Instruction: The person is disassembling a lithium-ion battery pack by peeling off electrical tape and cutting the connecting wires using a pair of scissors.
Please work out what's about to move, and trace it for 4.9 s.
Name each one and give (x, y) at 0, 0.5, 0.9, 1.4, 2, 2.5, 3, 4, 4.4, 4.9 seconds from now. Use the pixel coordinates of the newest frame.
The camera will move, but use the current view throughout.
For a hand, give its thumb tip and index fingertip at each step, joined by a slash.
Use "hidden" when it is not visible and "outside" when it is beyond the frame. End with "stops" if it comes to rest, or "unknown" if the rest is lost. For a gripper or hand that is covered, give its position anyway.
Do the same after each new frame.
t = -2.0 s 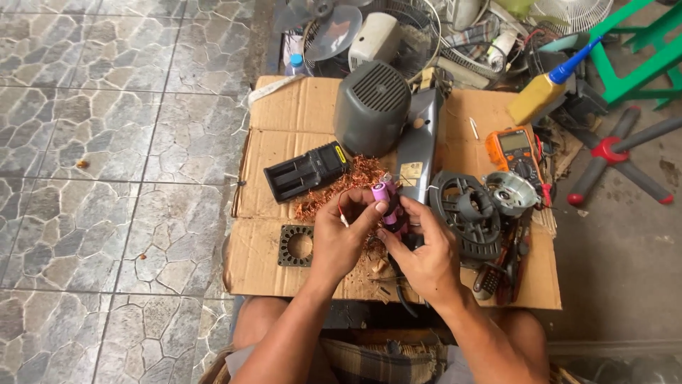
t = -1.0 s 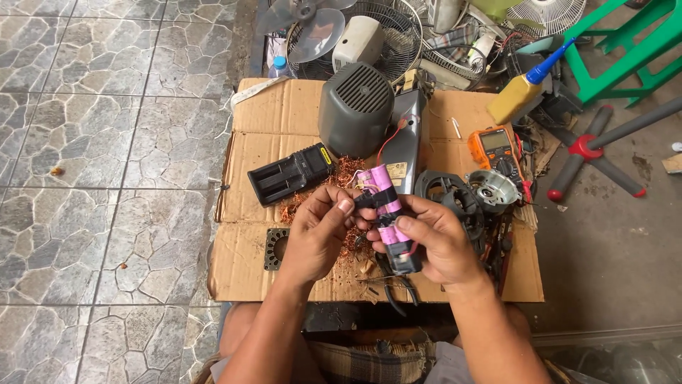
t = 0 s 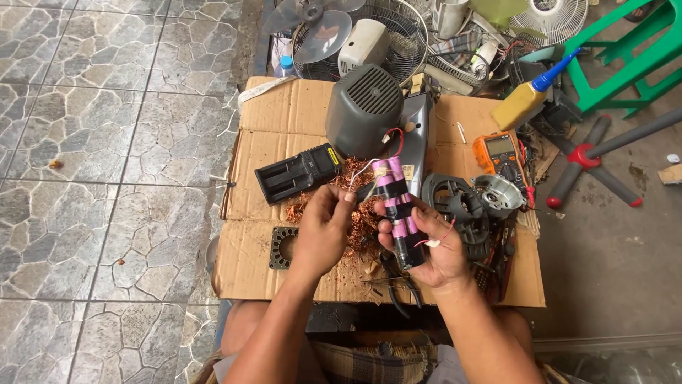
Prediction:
pink lithium-ion battery pack: (399, 211) (402, 199) (356, 192) (376, 224) (382, 233) (375, 215) (358, 205) (382, 219) (371, 214) (357, 196)
black electrical tape strip: (373, 190) (400, 178) (375, 172) (398, 196) (389, 221) (379, 214) (367, 219) (412, 207) (389, 219) (350, 229)
left hand: (348, 200)/(355, 206) (321, 190)/(324, 200) (365, 210)/(376, 195) (377, 214)/(391, 208) (397, 242)/(403, 212) (389, 222)/(387, 212) (376, 212)/(370, 204) (387, 229)/(384, 203) (377, 215)/(377, 202) (366, 209)/(366, 203)
right hand: (419, 211)/(397, 194) (418, 203)/(402, 176) (372, 226)/(364, 190) (390, 213)/(416, 178) (402, 214)/(409, 201) (394, 216)/(391, 216) (382, 239)/(381, 231) (441, 209)/(435, 208) (409, 240)/(408, 234) (362, 278)/(361, 265)

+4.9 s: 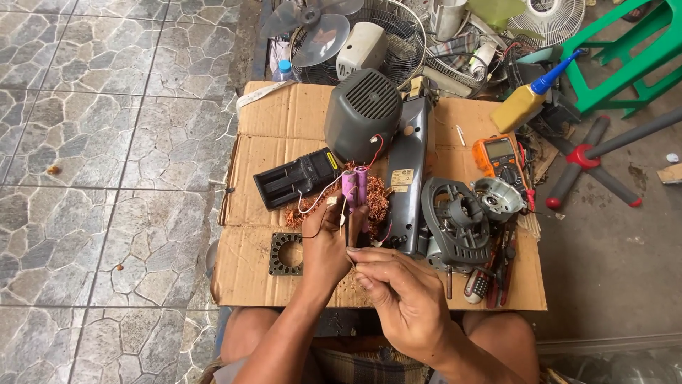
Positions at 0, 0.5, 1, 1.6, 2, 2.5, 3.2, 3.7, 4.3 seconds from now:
pink lithium-ion battery pack: (355, 197) (368, 217) (370, 202) (372, 200) (371, 219) (364, 228) (329, 197) (337, 201) (354, 203)
black electrical tape strip: (347, 233) (402, 204) (382, 227) (349, 238) (391, 228) (417, 215) (371, 309) hidden hidden
black electrical tape strip: hidden (367, 220) hidden hidden hidden (365, 234) (331, 199) (339, 203) (357, 211)
left hand: (364, 211)/(364, 205) (370, 217)/(371, 207) (371, 214)/(376, 190) (372, 228)/(373, 185) (380, 228)/(385, 195) (357, 220)/(372, 187) (320, 188)/(323, 166) (322, 199)/(331, 167) (342, 205)/(352, 167)
right hand: (361, 281)/(359, 269) (455, 205)/(447, 200) (409, 245)/(407, 237) (354, 286)/(352, 272) (418, 256)/(417, 245) (490, 223)/(477, 214) (388, 342)/(389, 335) (416, 226)/(406, 215) (370, 238)/(370, 223)

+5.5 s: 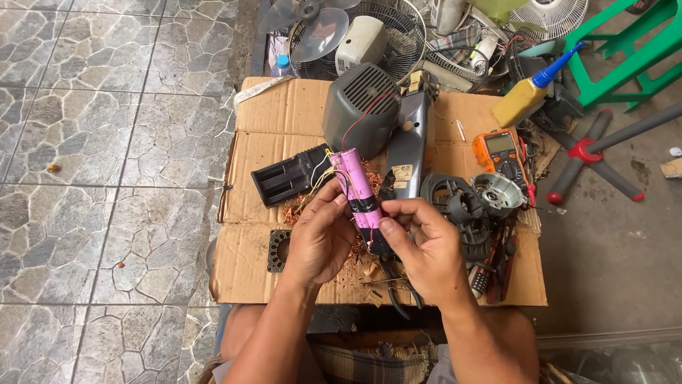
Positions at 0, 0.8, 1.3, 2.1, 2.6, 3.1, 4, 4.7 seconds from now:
left hand: (341, 202)/(355, 175) (359, 209)/(371, 177) (363, 218)/(367, 182) (369, 219)/(366, 174) (362, 221)/(362, 172) (364, 224)/(365, 168) (350, 222)/(360, 168) (356, 218)/(355, 174)
right hand: (381, 225)/(379, 208) (378, 230)/(390, 203) (381, 226)/(394, 204) (374, 224)/(389, 210) (375, 224)/(386, 210) (385, 230)/(391, 219) (379, 227)/(387, 199) (384, 219)/(422, 184)

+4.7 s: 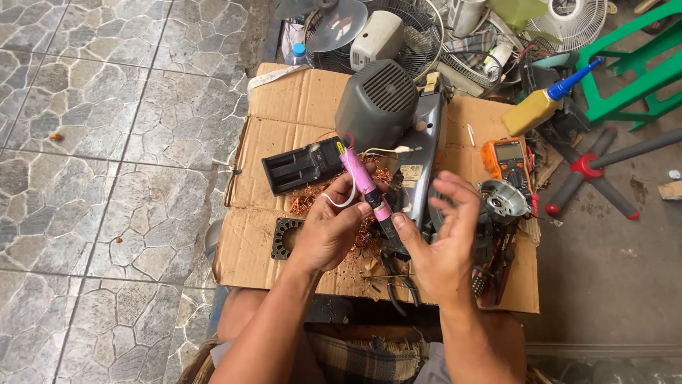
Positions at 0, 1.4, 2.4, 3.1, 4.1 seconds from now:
left hand: (370, 210)/(371, 167) (391, 217)/(381, 185) (389, 217)/(384, 186) stops
right hand: (398, 213)/(439, 182) (397, 209)/(395, 211) (398, 210)/(393, 213) (393, 216)/(396, 210) (396, 213)/(395, 215)

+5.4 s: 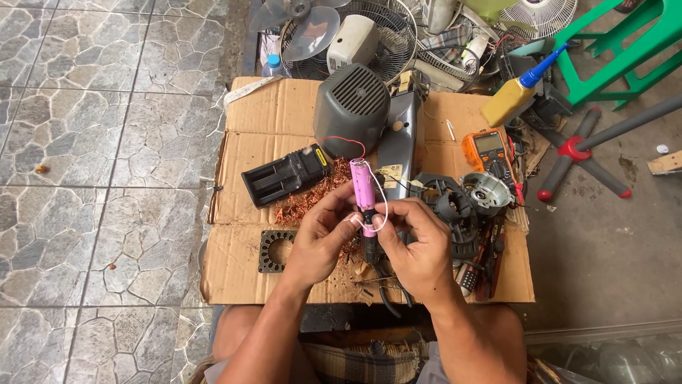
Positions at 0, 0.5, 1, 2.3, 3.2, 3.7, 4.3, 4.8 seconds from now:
pink lithium-ion battery pack: (367, 209) (372, 212) (370, 218) (347, 203) (365, 212) (363, 207) (363, 206) (370, 218)
black electrical tape strip: (368, 215) (375, 219) (377, 223) (347, 204) (366, 216) (363, 215) (365, 213) (372, 226)
left hand: (364, 221)/(363, 182) (374, 222)/(371, 184) (369, 220)/(371, 186) (353, 216)/(346, 174) (376, 228)/(362, 176) (374, 228)/(361, 183) (374, 225)/(352, 181) (362, 224)/(360, 192)
right hand: (377, 217)/(376, 210) (387, 216)/(386, 219) (392, 222)/(386, 228) (371, 224)/(371, 202) (385, 215)/(384, 215) (386, 225)/(381, 229) (377, 220)/(376, 211) (393, 215)/(386, 214)

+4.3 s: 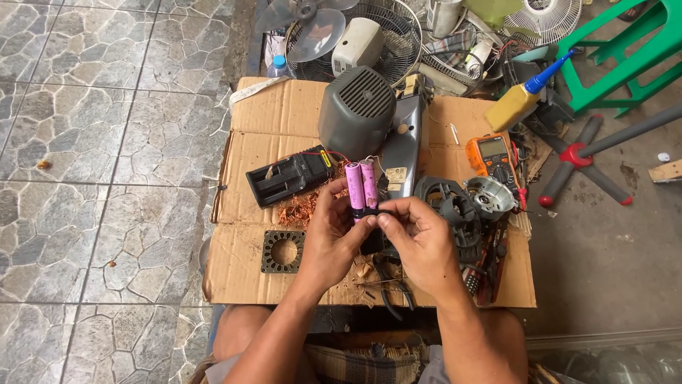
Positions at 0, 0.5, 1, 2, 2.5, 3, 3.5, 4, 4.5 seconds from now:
pink lithium-ion battery pack: (364, 205) (372, 218) (363, 211) (365, 212) (359, 219) (344, 207) (327, 203) (324, 200) (337, 198)
black electrical tape strip: (367, 212) (374, 225) (378, 222) (381, 210) (379, 217) (359, 236) (325, 237) (334, 240) (340, 244)
left hand: (376, 224)/(354, 180) (364, 223)/(362, 191) (366, 227)/(369, 199) (345, 227)/(353, 199) (359, 212)/(363, 196) (346, 197)/(349, 188) (308, 188)/(314, 181) (299, 185)/(305, 176) (313, 191)/(320, 173)
right hand: (379, 219)/(378, 210) (394, 214)/(387, 214) (393, 218)/(387, 217) (414, 200)/(408, 199) (410, 201)/(406, 201) (380, 241)/(373, 233) (341, 281)/(332, 274) (356, 240)/(372, 249) (366, 221)/(370, 203)

